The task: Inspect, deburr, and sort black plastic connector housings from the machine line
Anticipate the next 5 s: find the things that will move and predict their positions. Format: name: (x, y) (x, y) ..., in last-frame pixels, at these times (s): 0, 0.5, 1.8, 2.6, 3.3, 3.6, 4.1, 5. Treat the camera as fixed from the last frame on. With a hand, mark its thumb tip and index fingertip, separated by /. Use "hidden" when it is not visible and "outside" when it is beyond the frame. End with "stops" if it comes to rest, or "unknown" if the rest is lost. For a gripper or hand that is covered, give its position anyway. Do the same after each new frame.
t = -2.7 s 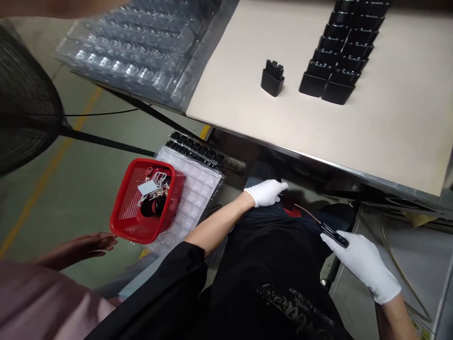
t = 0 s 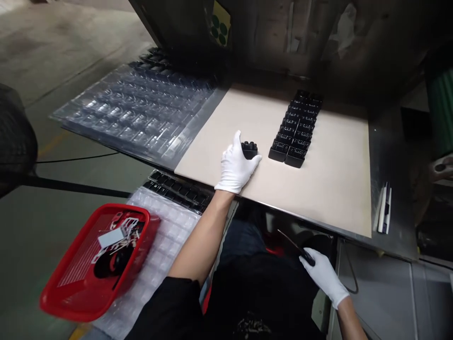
black plastic connector housing: (249, 150) (272, 241) (264, 236) (261, 241) (255, 235) (255, 233) (248, 227) (186, 216)
black air gun with thin copper nozzle: (306, 256) (325, 280) (311, 282) (308, 277) (311, 267) (310, 265) stops
left hand: (259, 159)/(243, 135) (279, 247)/(269, 233) (265, 241)/(260, 230) (263, 247)/(259, 235) (258, 237)/(254, 228) (257, 236)/(254, 228) (247, 225)/(245, 222) (138, 223)/(146, 226)
right hand: (301, 257)/(298, 251) (312, 278)/(311, 270) (303, 281)/(315, 298) (302, 278)/(305, 281) (302, 267)/(304, 264) (303, 266)/(304, 263) (303, 266)/(305, 263) (303, 264)/(308, 260)

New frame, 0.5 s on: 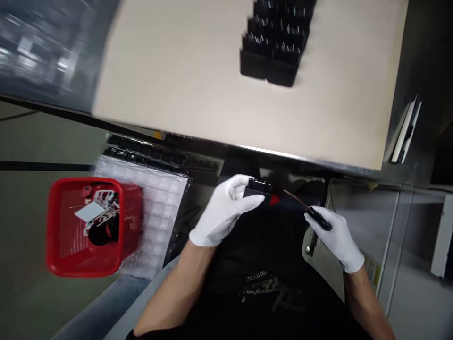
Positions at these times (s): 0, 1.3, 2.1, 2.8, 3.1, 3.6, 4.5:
black plastic connector housing: (258, 190) (255, 187) (252, 192) (246, 187) (245, 186) (237, 181) (163, 178)
black air gun with thin copper nozzle: (319, 219) (305, 221) (302, 218) (305, 209) (304, 208) stops
left hand: (267, 196)/(256, 182) (257, 192)/(250, 183) (254, 198)/(249, 187) (248, 189)/(244, 182) (247, 188)/(244, 181) (235, 179)/(233, 176) (99, 191)/(111, 194)
right hand: (306, 219)/(305, 212) (297, 221)/(308, 233) (296, 219)/(299, 221) (296, 210)/(298, 207) (297, 209)/(298, 206) (297, 209)/(299, 206) (297, 208)/(301, 204)

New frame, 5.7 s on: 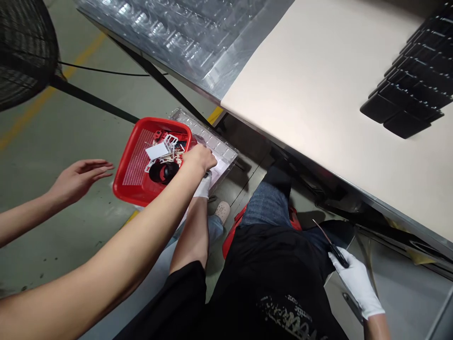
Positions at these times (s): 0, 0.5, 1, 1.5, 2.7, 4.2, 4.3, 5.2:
black air gun with thin copper nozzle: (338, 256) (336, 257) (340, 260) outside hidden hidden hidden hidden
right hand: (330, 255)/(330, 250) (328, 255)/(328, 250) (329, 256)/(329, 251) (438, 279)/(439, 273) unknown

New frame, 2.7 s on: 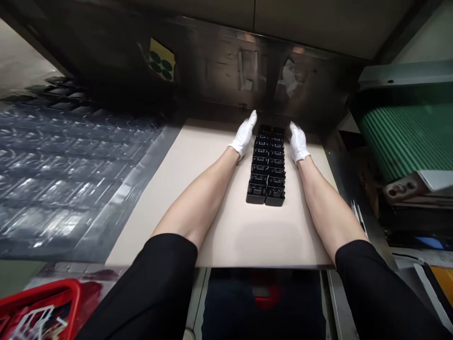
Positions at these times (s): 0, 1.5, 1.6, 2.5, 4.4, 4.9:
black plastic connector housing: hidden outside outside hidden (172, 322) outside

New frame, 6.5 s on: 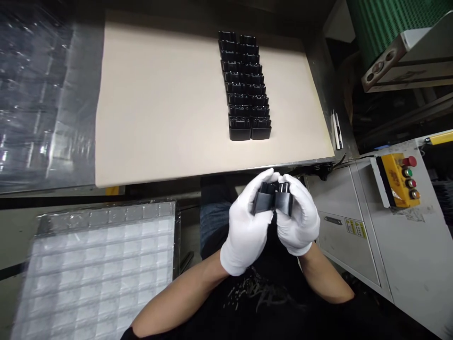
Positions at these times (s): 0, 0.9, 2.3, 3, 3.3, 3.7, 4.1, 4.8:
black plastic connector housing: (264, 198) (271, 207) (272, 203) (280, 212) (266, 215) (248, 221) (251, 219) (254, 212)
black plastic connector housing: (284, 198) (289, 205) (295, 201) (307, 208) (298, 212) (281, 217) (286, 216) (283, 209)
left hand: (271, 207)/(275, 173) (277, 218)/(273, 176) (278, 214)/(272, 177) (288, 221)/(285, 181) (278, 224)/(274, 197) (265, 225)/(249, 187) (268, 225)/(247, 184) (268, 215)/(252, 182)
right hand: (270, 209)/(286, 188) (282, 214)/(294, 195) (276, 209)/(284, 188) (287, 218)/(297, 195) (283, 213)/(296, 199) (263, 217)/(285, 186) (268, 216)/(288, 191) (274, 209)/(287, 187)

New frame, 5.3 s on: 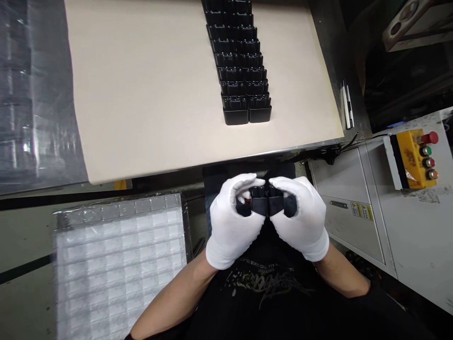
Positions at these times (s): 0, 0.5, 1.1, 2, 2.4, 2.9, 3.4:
black plastic connector housing: (255, 202) (254, 201) (238, 209) (239, 214) (243, 216) (157, 112) (151, 39)
black plastic connector housing: (282, 201) (278, 200) (286, 194) (277, 202) (282, 201) (296, 147) (288, 15)
left hand: (257, 198)/(254, 176) (250, 193)/(256, 179) (234, 219)/(251, 192) (242, 217)/(244, 208) (247, 222)/(248, 209) (153, 87)/(165, 76) (139, 6)/(165, 14)
right hand: (278, 195)/(271, 188) (284, 203)/(269, 192) (287, 190)/(282, 170) (282, 206)/(262, 186) (276, 198)/(266, 184) (308, 142)/(288, 129) outside

